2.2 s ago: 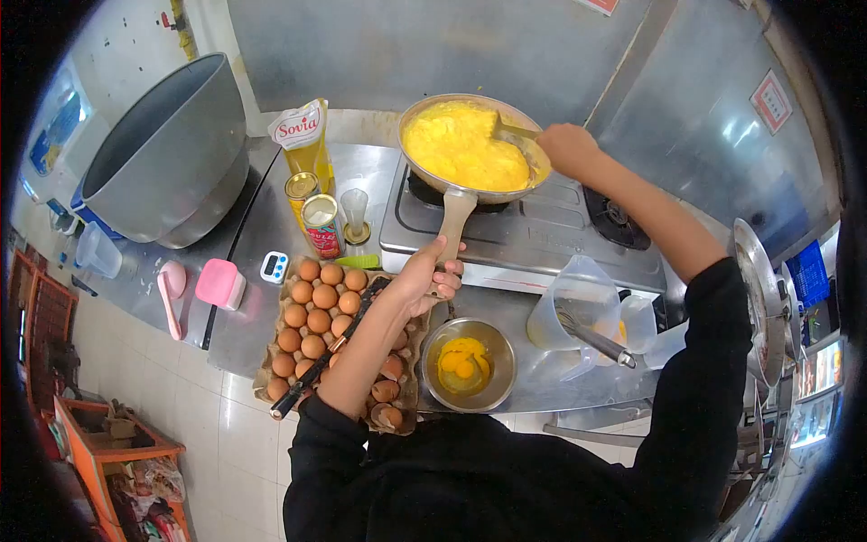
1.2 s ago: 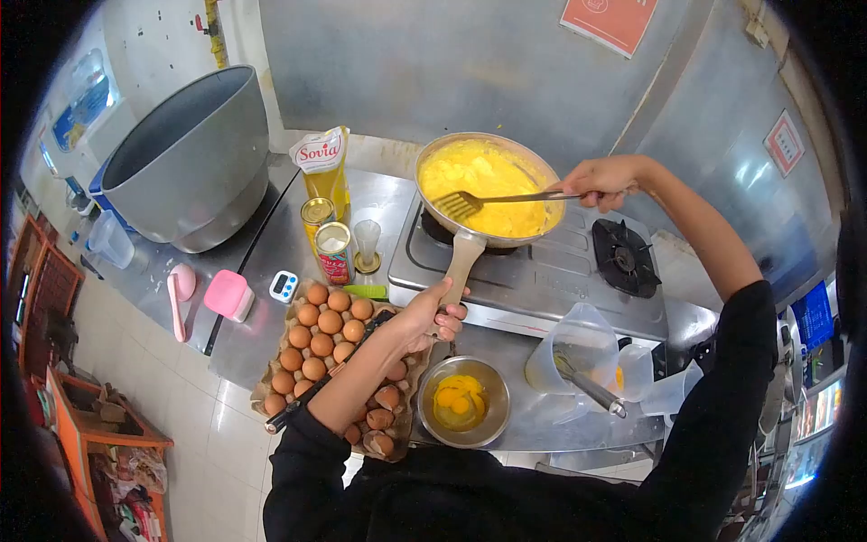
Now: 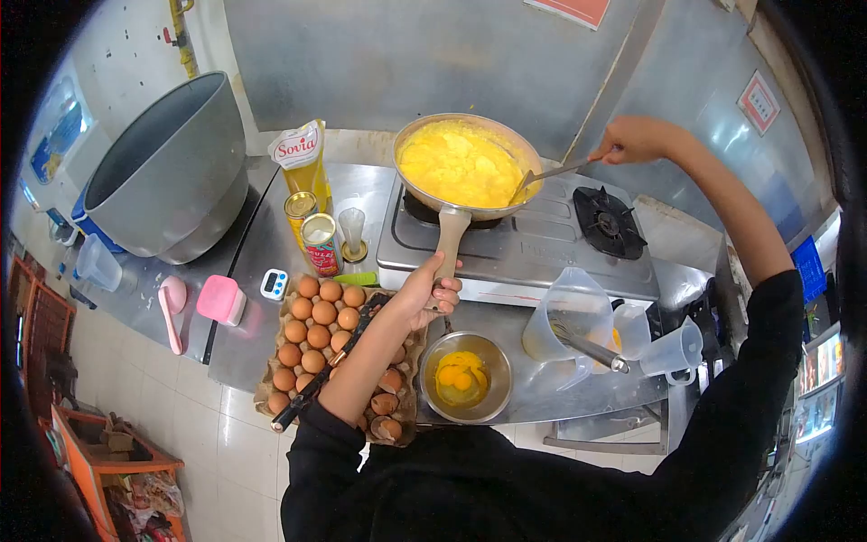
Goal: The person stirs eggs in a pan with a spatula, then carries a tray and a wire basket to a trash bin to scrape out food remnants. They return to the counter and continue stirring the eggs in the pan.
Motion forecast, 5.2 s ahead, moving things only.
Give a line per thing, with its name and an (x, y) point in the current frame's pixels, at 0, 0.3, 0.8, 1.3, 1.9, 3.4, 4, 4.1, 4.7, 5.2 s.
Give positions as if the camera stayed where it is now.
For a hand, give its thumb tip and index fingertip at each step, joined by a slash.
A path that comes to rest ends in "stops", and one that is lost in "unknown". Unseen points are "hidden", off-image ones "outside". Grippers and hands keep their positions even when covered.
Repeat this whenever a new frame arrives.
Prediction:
slotted metal spatula: (558, 171) (523, 178) (487, 130) (530, 158) (496, 126) (459, 159) (491, 168) (484, 170) (464, 147) (562, 163)
right hand: (609, 164)/(597, 157) (585, 183)/(571, 177) (524, 126)/(516, 121) (556, 184)/(556, 184) (559, 133)/(531, 127) (484, 168)/(475, 176) (558, 156)/(536, 160) (543, 167)/(521, 170) (483, 168)/(489, 171) (610, 155)/(599, 149)

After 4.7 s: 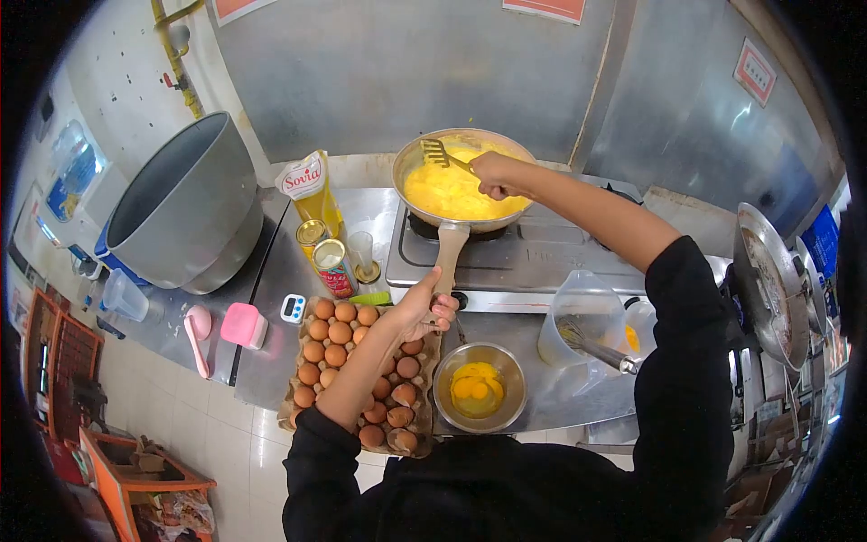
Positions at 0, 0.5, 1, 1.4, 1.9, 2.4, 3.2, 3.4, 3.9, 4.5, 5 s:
slotted metal spatula: (458, 163) (546, 167) (486, 181) (462, 156) (520, 200) (452, 174) (515, 189) (496, 171) (485, 127) (518, 168) (471, 148)
right hand: (479, 181)/(484, 183) (593, 151)/(582, 147) (532, 179)/(518, 175) (479, 155)/(479, 148) (563, 190)/(555, 189) (481, 186)/(481, 185) (556, 187)/(546, 184) (529, 174)/(520, 171) (523, 113)/(517, 113) (545, 158)/(543, 155) (506, 143)/(508, 142)

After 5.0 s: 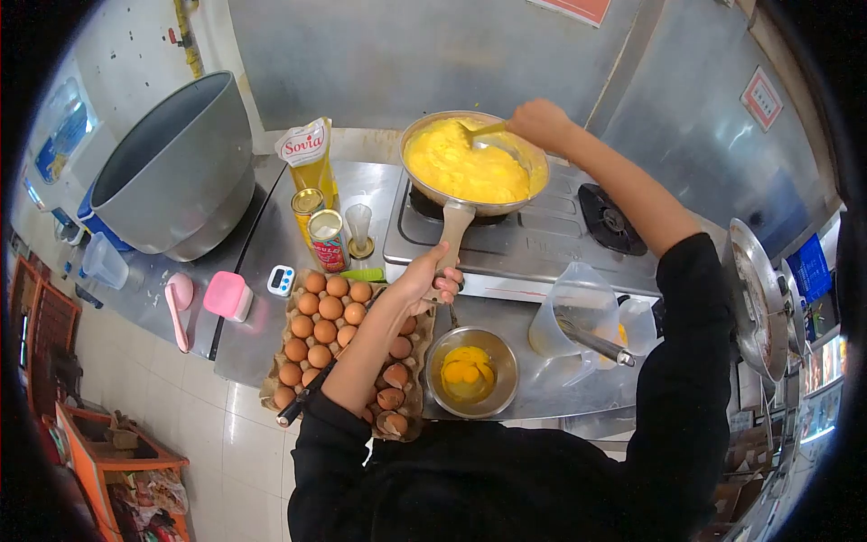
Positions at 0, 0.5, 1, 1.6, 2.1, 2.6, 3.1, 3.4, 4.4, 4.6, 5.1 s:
beige frying pan: (473, 164) (483, 155) (490, 146) (490, 147) (489, 151) (483, 153) (478, 156) (478, 164) (472, 158) (474, 156) (478, 152)
slotted metal spatula: (488, 130) (572, 132) (530, 155) (488, 145) (500, 128) (512, 165) (454, 160) (459, 140) (516, 149) (521, 147) (512, 129)
right hand: (524, 130)/(525, 128) (609, 103)/(598, 104) (586, 139)/(573, 147) (520, 163)/(510, 169) (533, 129)/(525, 131) (571, 158)/(557, 166) (472, 180)/(465, 189) (465, 155)/(468, 156) (539, 187)/(536, 186) (553, 179)/(548, 173) (567, 146)/(548, 138)

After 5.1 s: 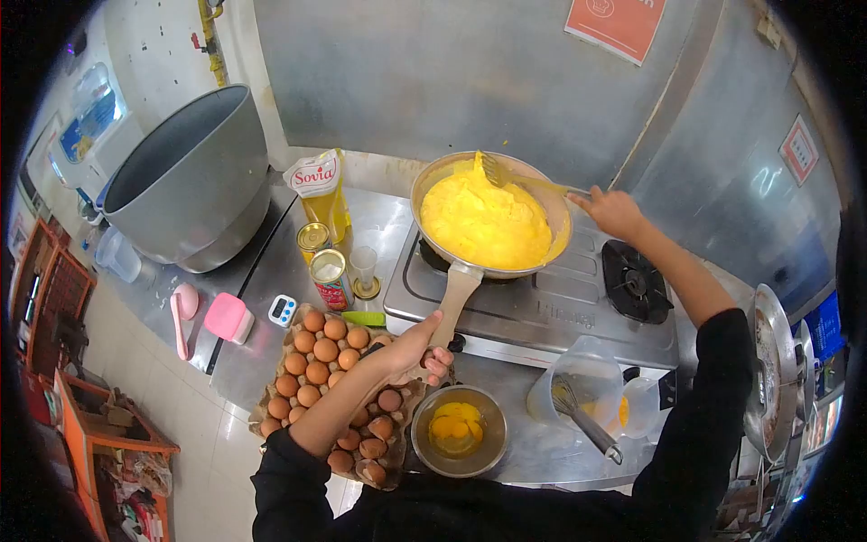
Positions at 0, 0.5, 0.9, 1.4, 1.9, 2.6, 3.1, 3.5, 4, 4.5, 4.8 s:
beige frying pan: (489, 217) (494, 220) (482, 225) (471, 226) (456, 220) (457, 218) (459, 219) (467, 219) (479, 217) (485, 225) (486, 227)
slotted metal spatula: (535, 183) (509, 164) (568, 237) (561, 236) (509, 202) (513, 207) (513, 210) (530, 208) (484, 217) (552, 198) (565, 270)
right hand: (593, 208)/(574, 197) (577, 160)/(557, 154) (633, 263)/(620, 252) (618, 209)/(598, 209) (516, 178)/(516, 167) (529, 183)/(524, 172) (511, 192)/(508, 183) (575, 158)/(570, 173) (545, 225)/(526, 223) (614, 203)/(602, 193) (619, 284)/(607, 274)

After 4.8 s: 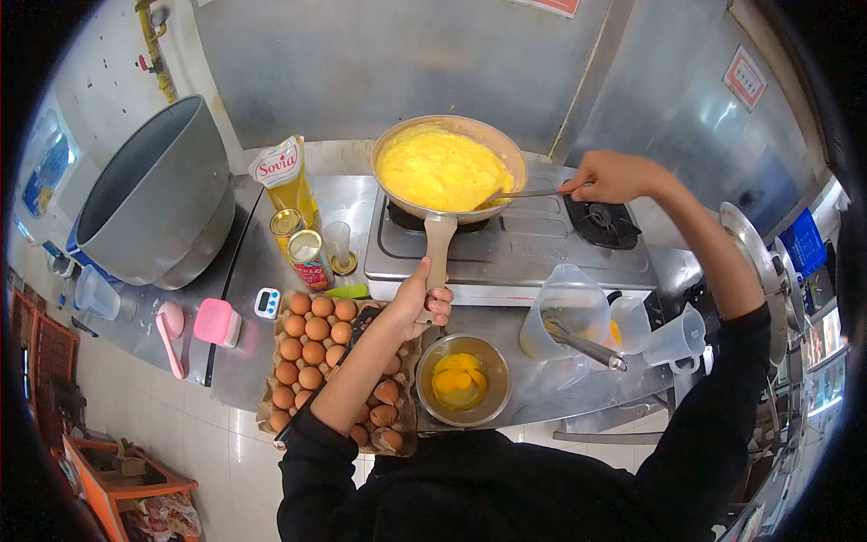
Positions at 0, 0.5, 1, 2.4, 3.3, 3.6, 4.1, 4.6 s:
slotted metal spatula: (528, 194) (450, 153) (524, 195) (513, 172) (512, 172) (487, 158) (464, 135) (521, 155)
right hand: (580, 196)/(567, 191) (483, 160)/(482, 161) (575, 184)/(567, 180) (552, 172)/(545, 171) (510, 153)/(511, 142) (509, 172)/(507, 169) (510, 138)/(504, 136) (557, 177)/(556, 177)

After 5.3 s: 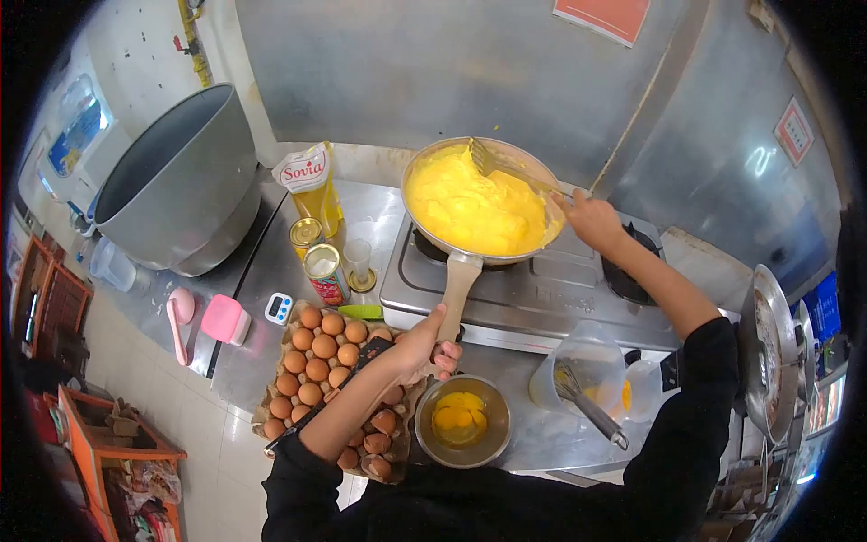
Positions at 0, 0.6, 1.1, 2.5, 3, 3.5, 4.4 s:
beige frying pan: (482, 202) (486, 200) (481, 208) (448, 230) (451, 232) (452, 231) (445, 242)
slotted metal spatula: (524, 178) (520, 151) (520, 224) (575, 229) (469, 199) (506, 244) (502, 175)
right hand: (576, 212)/(557, 195) (585, 147)/(567, 139) (598, 213)/(581, 218) (636, 217)/(636, 220) (508, 197)/(512, 188) (630, 194)/(628, 181) (548, 158)/(555, 165)

